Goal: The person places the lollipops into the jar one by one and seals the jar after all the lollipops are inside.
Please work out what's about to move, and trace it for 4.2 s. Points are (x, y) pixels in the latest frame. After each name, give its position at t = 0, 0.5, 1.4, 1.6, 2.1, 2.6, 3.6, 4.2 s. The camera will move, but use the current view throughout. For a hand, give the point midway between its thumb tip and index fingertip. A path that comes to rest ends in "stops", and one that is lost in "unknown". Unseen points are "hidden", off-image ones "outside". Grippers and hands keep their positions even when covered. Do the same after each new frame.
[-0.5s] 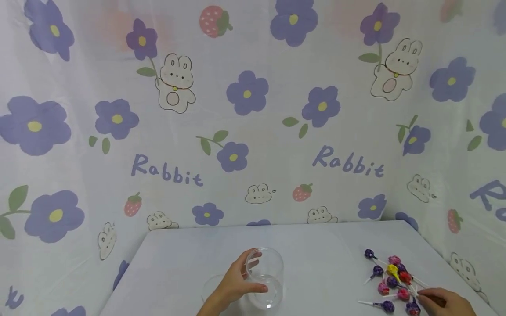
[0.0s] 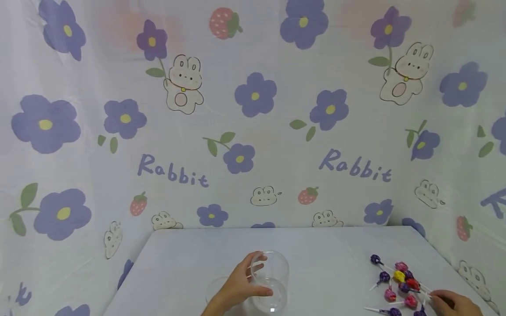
purple lollipop: (396, 275) (393, 265) (332, 244) (318, 243) (287, 246) (266, 262) hidden (268, 289)

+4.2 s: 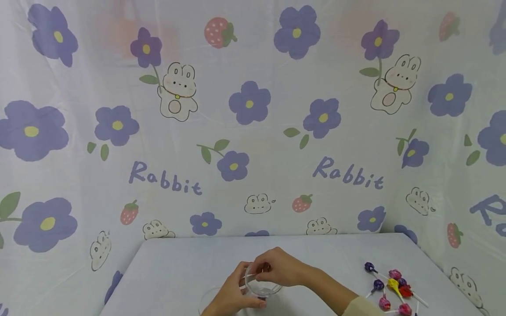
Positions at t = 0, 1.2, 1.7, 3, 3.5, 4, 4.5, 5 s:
purple and pink lollipop: hidden hidden hidden hidden hidden hidden (361, 278) (326, 266)
right hand: (258, 266) (305, 255) (331, 256) unknown

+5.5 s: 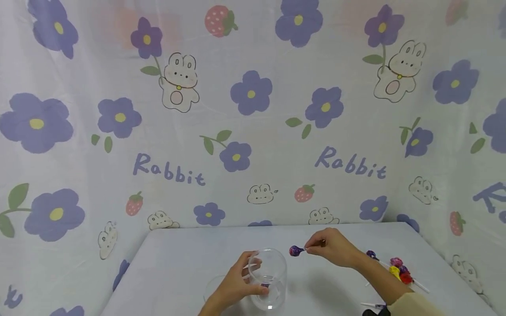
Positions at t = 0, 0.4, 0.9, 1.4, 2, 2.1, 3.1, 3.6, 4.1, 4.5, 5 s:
purple and pink lollipop: (295, 251) (272, 254) (258, 268) (253, 281) stops
right hand: (305, 241) (283, 242) (268, 253) (260, 261) (258, 258) (258, 258) (277, 247) (289, 244) (309, 242) (325, 241) (345, 247)

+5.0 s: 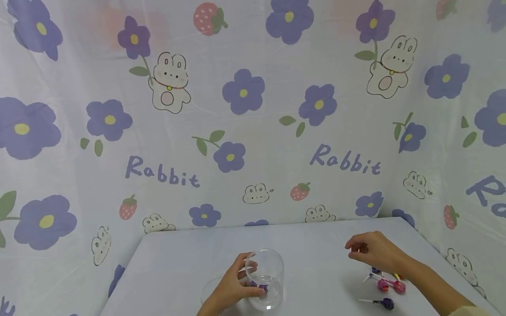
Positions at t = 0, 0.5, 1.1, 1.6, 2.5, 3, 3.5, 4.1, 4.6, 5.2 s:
dark purple lollipop: (387, 304) (387, 304) hidden hidden (357, 285) (341, 271) (319, 259) (303, 251) (279, 251) (255, 262)
right hand: (341, 245) (351, 260) (354, 284) (352, 284) (362, 261) (347, 249) (328, 238) (311, 230) (289, 230) (265, 239)

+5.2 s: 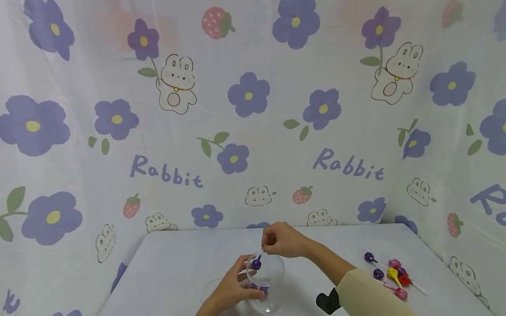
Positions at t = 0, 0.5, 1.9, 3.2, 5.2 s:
dark purple lollipop: (256, 264) (253, 274) (263, 277) stops
right hand: (267, 241) (258, 250) (283, 240) (363, 240) (409, 281)

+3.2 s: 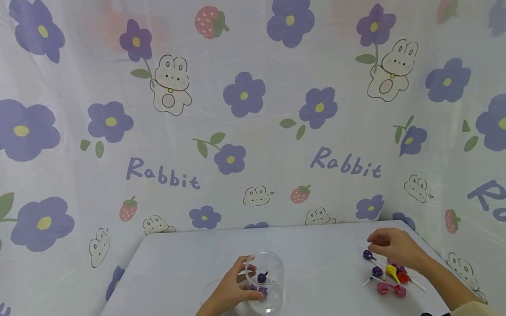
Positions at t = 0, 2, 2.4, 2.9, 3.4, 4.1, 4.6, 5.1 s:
red lollipop: (403, 276) (411, 283) (406, 273) (386, 259) (364, 251) (338, 247) (331, 246) (318, 246)
right hand: (361, 238) (407, 278) (402, 270) (382, 252) (363, 244) (340, 240) (332, 239) (320, 237)

